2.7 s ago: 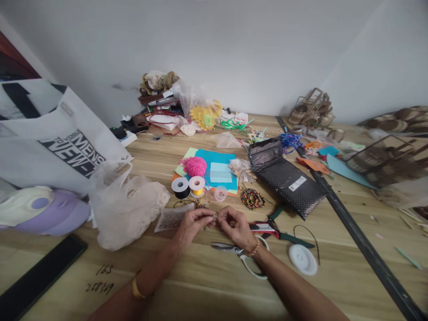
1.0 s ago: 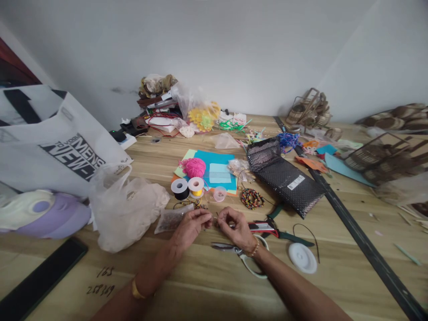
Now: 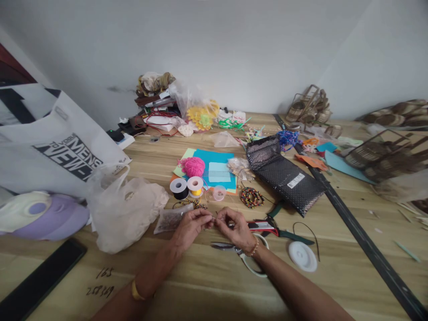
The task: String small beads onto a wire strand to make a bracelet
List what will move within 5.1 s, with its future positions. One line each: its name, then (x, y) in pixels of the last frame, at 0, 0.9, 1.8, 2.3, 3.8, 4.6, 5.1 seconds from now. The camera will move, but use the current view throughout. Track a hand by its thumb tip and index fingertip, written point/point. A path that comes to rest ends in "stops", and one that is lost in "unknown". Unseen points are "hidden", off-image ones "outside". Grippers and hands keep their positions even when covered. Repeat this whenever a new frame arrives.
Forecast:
white-handled scissors: (242, 251) (242, 251) (242, 251) (242, 251) (242, 251) (253, 262) (234, 250)
thin wire strand with small beads: (215, 219) (214, 219) (215, 219) (212, 217) (218, 226) (218, 226) (216, 229)
left hand: (212, 219)/(211, 217) (213, 218)/(211, 217) (213, 219)/(213, 217) (212, 216)/(212, 214) (221, 221)/(219, 222) (221, 225)/(219, 228) (223, 232)/(222, 230)
right hand: (216, 220)/(218, 224) (215, 222)/(217, 226) (215, 218)/(218, 222) (214, 217)/(214, 220) (252, 260)/(236, 244) (247, 272)/(243, 236) (227, 258)/(225, 227)

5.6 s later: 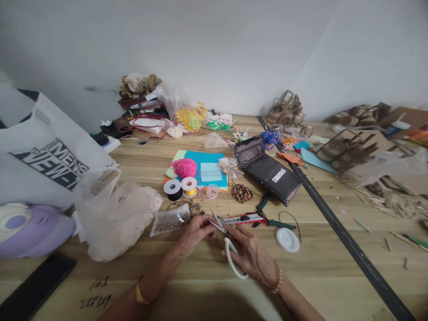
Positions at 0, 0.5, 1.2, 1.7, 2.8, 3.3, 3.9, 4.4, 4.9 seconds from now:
white-handled scissors: (230, 241) (231, 241) (239, 245) stops
thin wire strand with small beads: (212, 224) (212, 224) (213, 223) (212, 219) (209, 217) (210, 218) (211, 217) stops
left hand: (220, 228)/(219, 227) (220, 226)/(218, 229) (216, 221)/(215, 224) (212, 216)/(211, 219) (208, 209)/(208, 211) (211, 213)/(209, 217) (208, 210)/(206, 213) stops
right hand: (224, 251)/(219, 224) (226, 247)/(220, 228) (234, 253)/(227, 230) (251, 250)/(232, 239) (211, 215)/(213, 218) (210, 217)/(211, 219) (215, 211)/(216, 215) stops

